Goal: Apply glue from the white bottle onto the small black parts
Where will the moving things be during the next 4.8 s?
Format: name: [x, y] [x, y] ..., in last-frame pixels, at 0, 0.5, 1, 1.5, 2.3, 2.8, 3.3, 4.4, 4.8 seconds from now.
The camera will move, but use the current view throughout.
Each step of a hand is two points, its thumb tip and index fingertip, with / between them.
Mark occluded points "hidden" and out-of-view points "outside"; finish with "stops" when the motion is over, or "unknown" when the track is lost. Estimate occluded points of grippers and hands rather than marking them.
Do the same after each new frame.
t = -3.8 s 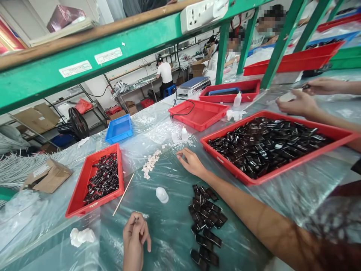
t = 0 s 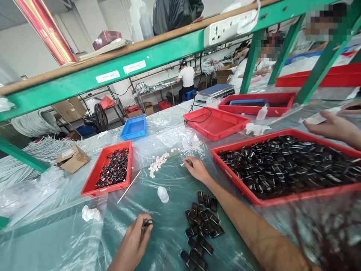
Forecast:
translucent white glue bottle: [163, 194] [163, 194] [165, 197] [162, 198] [165, 195] [164, 198] [163, 202] stops
small black plastic part: hidden [146, 201] [153, 208] [151, 208] [150, 208] [148, 207] [146, 208] stops
right hand: [184, 161]/[184, 163] [180, 166]/[180, 167] [168, 202]/[165, 194] [167, 201]/[160, 196] [168, 201]/[167, 192] [166, 205]/[163, 197] [165, 208]/[158, 201] [165, 204]/[159, 198] [165, 204]/[159, 198]

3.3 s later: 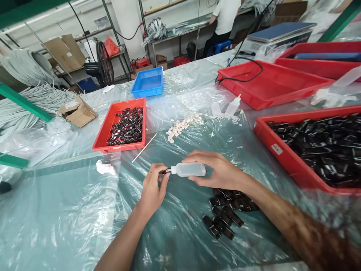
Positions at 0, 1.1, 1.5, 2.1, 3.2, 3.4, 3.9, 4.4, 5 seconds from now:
translucent white glue bottle: [189, 169] [192, 168] [193, 168] [191, 146] [188, 156] [186, 161] [186, 168] [190, 172] [191, 175]
left hand: [167, 175]/[168, 171] [167, 173]/[170, 170] [167, 174]/[169, 170] [163, 173]/[166, 165] [164, 171]/[168, 166] [169, 174]/[168, 169] [171, 177]/[174, 167] [172, 178]/[176, 165] [171, 177]/[173, 172]
right hand: [190, 176]/[182, 168] [194, 172]/[188, 165] [194, 173]/[188, 165] [189, 154]/[190, 143] [189, 161]/[183, 152] [186, 167]/[178, 155] [188, 174]/[178, 165] [191, 175]/[180, 170] [192, 177]/[180, 171]

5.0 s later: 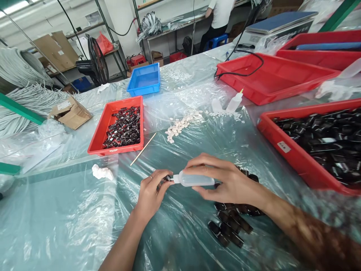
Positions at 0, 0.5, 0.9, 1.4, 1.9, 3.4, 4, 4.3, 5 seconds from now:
translucent white glue bottle: [195, 179] [194, 182] [194, 183] [193, 184] [194, 187] [191, 163] [191, 178] [192, 179] [195, 195]
left hand: [173, 180]/[174, 175] [170, 180]/[173, 177] [170, 179]/[173, 177] [169, 179]/[173, 178] [170, 180]/[174, 179] [169, 178]/[170, 177] [160, 176]/[167, 163] [164, 177]/[172, 165] [167, 181]/[177, 173]
right hand: [195, 181]/[183, 176] [194, 185]/[182, 180] [194, 186]/[182, 181] [194, 187]/[182, 182] [198, 185]/[183, 184] [189, 170]/[187, 158] [188, 184]/[183, 174] [189, 184]/[183, 177] [195, 196]/[176, 183]

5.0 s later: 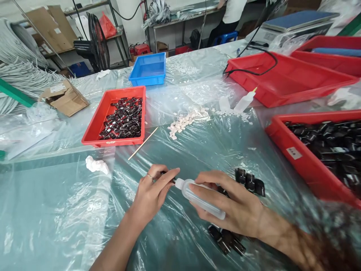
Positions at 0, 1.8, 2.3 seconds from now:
translucent white glue bottle: [201, 199] [186, 167] [186, 167]
small black plastic part: [169, 178] [160, 169] [170, 178]
left hand: [167, 180]/[180, 172] [160, 172]/[166, 167] [170, 180]/[178, 178]
right hand: [199, 200]/[183, 185] [172, 120]/[172, 114] [182, 178]/[177, 179]

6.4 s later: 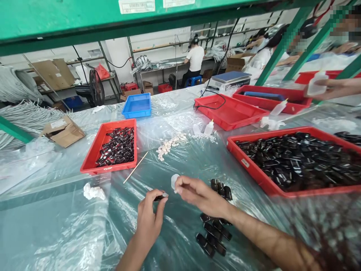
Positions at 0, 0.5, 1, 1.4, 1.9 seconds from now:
small black plastic part: [160, 197] [163, 203] [165, 205] [170, 210] [169, 208]
tiny whitish insert piece: [175, 191] [171, 199] [173, 201] hidden hidden
left hand: [164, 199]/[165, 196] [166, 203]/[168, 201] [167, 206]/[170, 205] [171, 210]/[173, 211] unknown
right hand: [176, 187]/[182, 193] [171, 194]/[177, 204] [170, 197]/[178, 206] [171, 206]/[181, 208] [173, 203]/[183, 207]

